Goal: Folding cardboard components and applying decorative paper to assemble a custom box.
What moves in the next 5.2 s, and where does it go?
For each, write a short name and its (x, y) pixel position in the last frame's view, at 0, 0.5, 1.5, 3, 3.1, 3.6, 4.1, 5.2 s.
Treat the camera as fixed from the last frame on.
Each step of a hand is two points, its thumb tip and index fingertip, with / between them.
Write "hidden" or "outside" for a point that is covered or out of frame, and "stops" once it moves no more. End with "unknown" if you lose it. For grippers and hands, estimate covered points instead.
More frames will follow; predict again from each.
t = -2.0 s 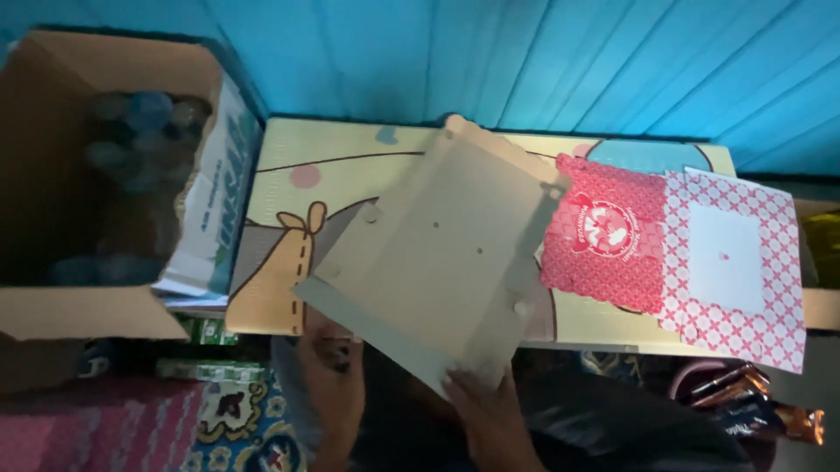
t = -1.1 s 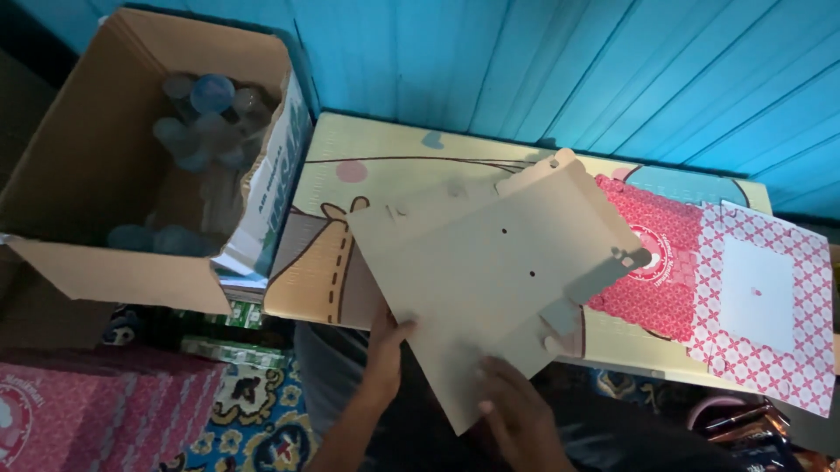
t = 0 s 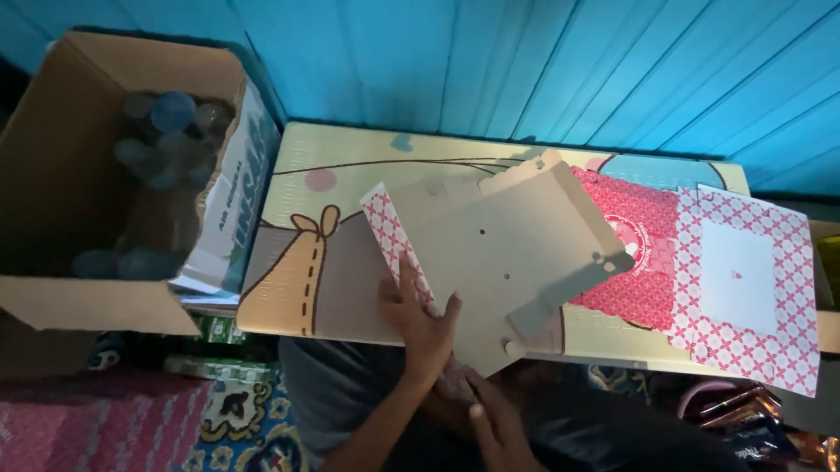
cardboard box blank with pink patterned outside: (479, 265) (488, 264) (513, 270) (500, 272) stops
left hand: (456, 300)/(405, 259) (403, 298)/(369, 247) (426, 249)/(414, 195) (532, 247)/(530, 209) (533, 254)/(532, 214) (535, 257)/(535, 218) (534, 272)/(531, 232) (534, 292)/(530, 253)
right hand: (474, 409)/(466, 374) (607, 320)/(628, 304) (653, 327)/(643, 318) (597, 329)/(603, 316) (597, 328)/(603, 314) (597, 324)/(603, 313) (595, 325)/(596, 316) (578, 327)/(586, 315)

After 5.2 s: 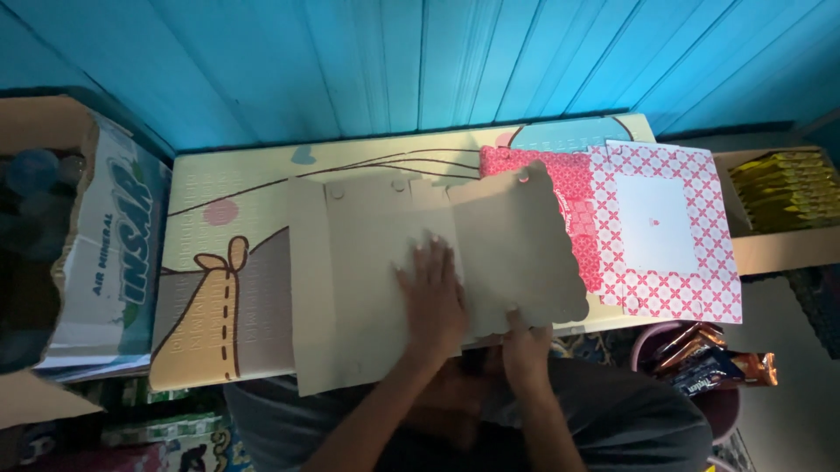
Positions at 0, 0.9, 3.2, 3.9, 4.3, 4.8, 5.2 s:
cardboard box blank with pink patterned outside: (430, 273) (430, 271) (444, 270) (458, 266) (451, 268) (450, 267) (442, 266)
left hand: (459, 287)/(448, 249) (469, 300)/(455, 263) (638, 466)/outside (431, 197)/(429, 157) (423, 196)/(432, 176) (436, 188)/(451, 165) (443, 190)/(443, 181)
right hand: (514, 310)/(521, 296) (511, 313)/(514, 301) (521, 317)/(516, 314) (548, 276)/(552, 265) (538, 266)/(539, 273) (541, 284)/(542, 284) (523, 299)/(524, 290)

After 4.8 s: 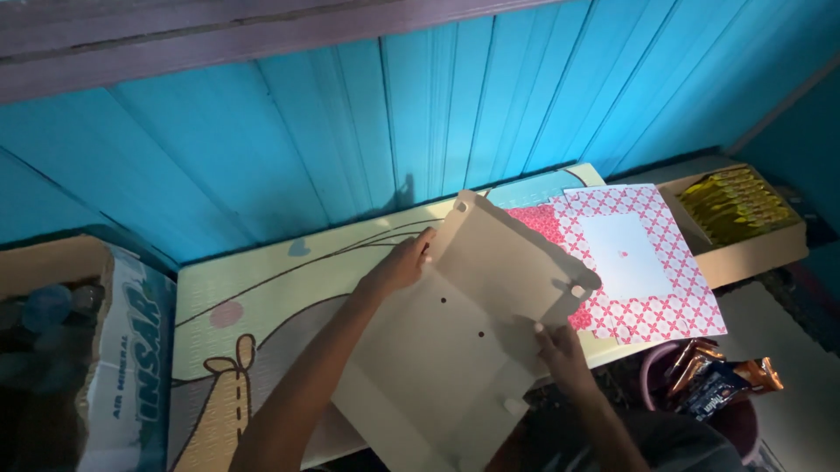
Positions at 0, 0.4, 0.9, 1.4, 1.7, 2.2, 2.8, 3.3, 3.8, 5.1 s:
cardboard box blank with pink patterned outside: (451, 330) (444, 331) (444, 336) (443, 338) (443, 339) (442, 338) (422, 354) (416, 358) (413, 360) (413, 341)
left hand: (424, 259)/(434, 237) (432, 260)/(430, 253) (433, 263)/(432, 257) (433, 264)/(434, 257) (434, 264)/(434, 257) (462, 309)/(436, 270) (467, 318)/(438, 279) (466, 318)/(436, 279) (470, 328)/(445, 283) (469, 326)/(452, 284)
right hand: (540, 331)/(541, 330) (527, 349)/(525, 340) (530, 353)/(527, 344) (529, 356)/(527, 343) (527, 359)/(525, 347) (526, 357)/(530, 338) (518, 377)/(513, 370) (512, 383)/(507, 350) (494, 393)/(491, 348) (480, 390)/(485, 328)

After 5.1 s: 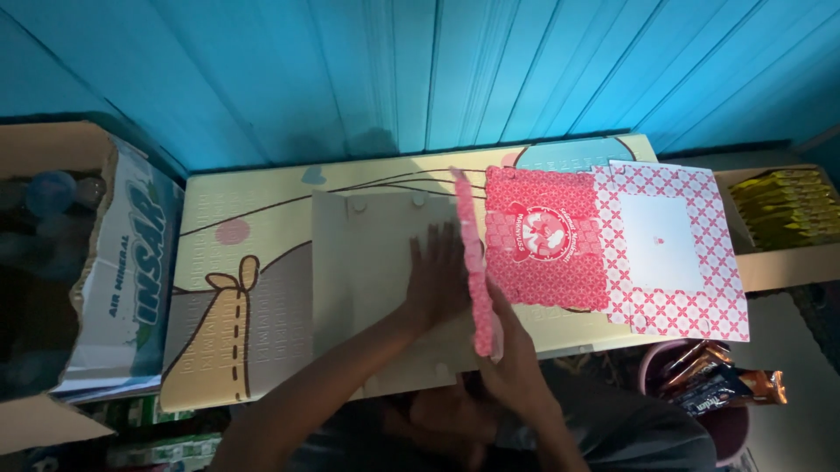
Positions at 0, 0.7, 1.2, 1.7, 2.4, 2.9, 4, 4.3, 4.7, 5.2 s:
left hand: (473, 282)/(464, 237) (472, 272)/(469, 239) (430, 238)/(434, 240) (476, 271)/(467, 230) (475, 292)/(467, 246) (480, 315)/(476, 268) (481, 338)/(470, 293) (483, 337)/(470, 292) (483, 335)/(472, 290) (492, 347)/(478, 299)
right hand: (475, 345)/(492, 286) (474, 339)/(479, 278) (448, 346)/(452, 283) (523, 324)/(533, 280) (510, 335)/(513, 316) (484, 342)/(489, 298) (495, 341)/(494, 334) (498, 341)/(495, 319) (498, 335)/(494, 341) (469, 340)/(471, 288)

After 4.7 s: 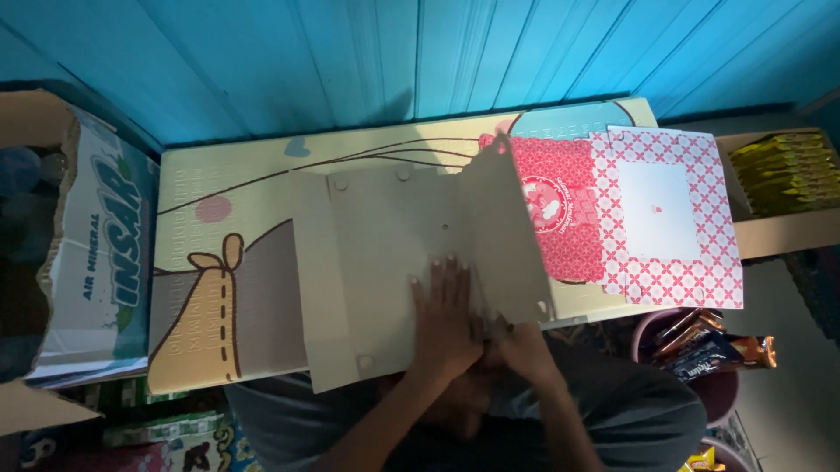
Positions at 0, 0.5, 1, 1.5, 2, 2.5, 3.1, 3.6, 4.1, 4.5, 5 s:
cardboard box blank with pink patterned outside: (423, 266) (408, 269) (418, 266) (429, 261) (421, 259) (405, 254) (400, 251) (399, 256) (412, 256) (421, 256) (407, 256)
left hand: (478, 314)/(467, 268) (487, 325)/(472, 277) (471, 328)/(463, 275) (465, 253)/(468, 219) (464, 232)/(463, 196) (450, 255)/(447, 221) (401, 215)/(410, 182) (440, 223)/(447, 196) (465, 233)/(463, 196) stops
right hand: (493, 313)/(489, 319) (464, 319)/(465, 266) (483, 331)/(487, 303) (615, 307)/(586, 279) (550, 234)/(521, 210) (478, 202)/(477, 170) (441, 205)/(443, 172) (436, 209)/(442, 174) (522, 227)/(513, 192) (559, 237)/(552, 191) (484, 244)/(495, 190)

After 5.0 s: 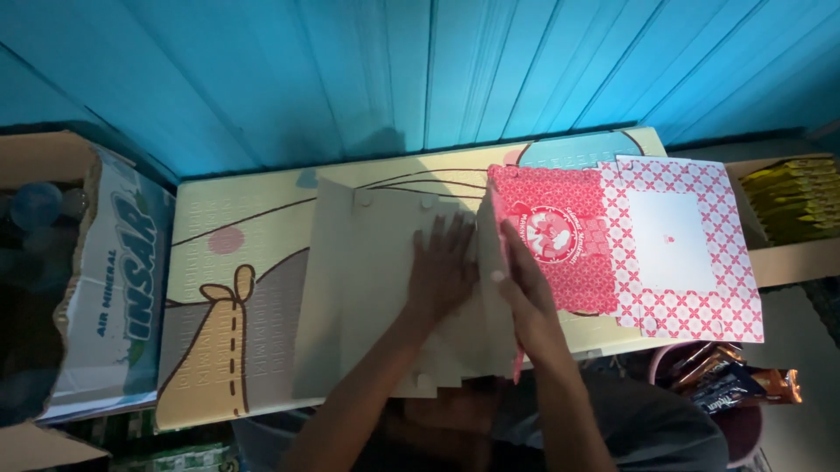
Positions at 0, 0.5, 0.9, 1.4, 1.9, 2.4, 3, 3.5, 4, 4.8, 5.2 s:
cardboard box blank with pink patterned outside: (419, 288) (418, 289) (431, 286) (411, 288) (441, 314) (459, 299) (399, 263) (402, 286) (404, 288) (404, 290) (401, 270)
left hand: (473, 264)/(472, 225) (472, 263)/(471, 225) (470, 262)/(470, 221) (474, 268)/(470, 229) (447, 258)/(427, 212) (384, 257)/(352, 197) (327, 225)/(323, 227) (334, 226)/(331, 220) (339, 234)/(332, 219) (342, 240)/(335, 224) (329, 222)/(326, 217)
right hand: (496, 280)/(506, 225) (490, 294)/(509, 230) (544, 354)/(562, 317) (462, 383)/(481, 333) (541, 329)/(544, 334) (563, 275)/(563, 260) (443, 212)/(465, 201) (444, 214)/(438, 201) (443, 217)/(439, 201) (438, 226)/(438, 207) (439, 211)/(440, 200)

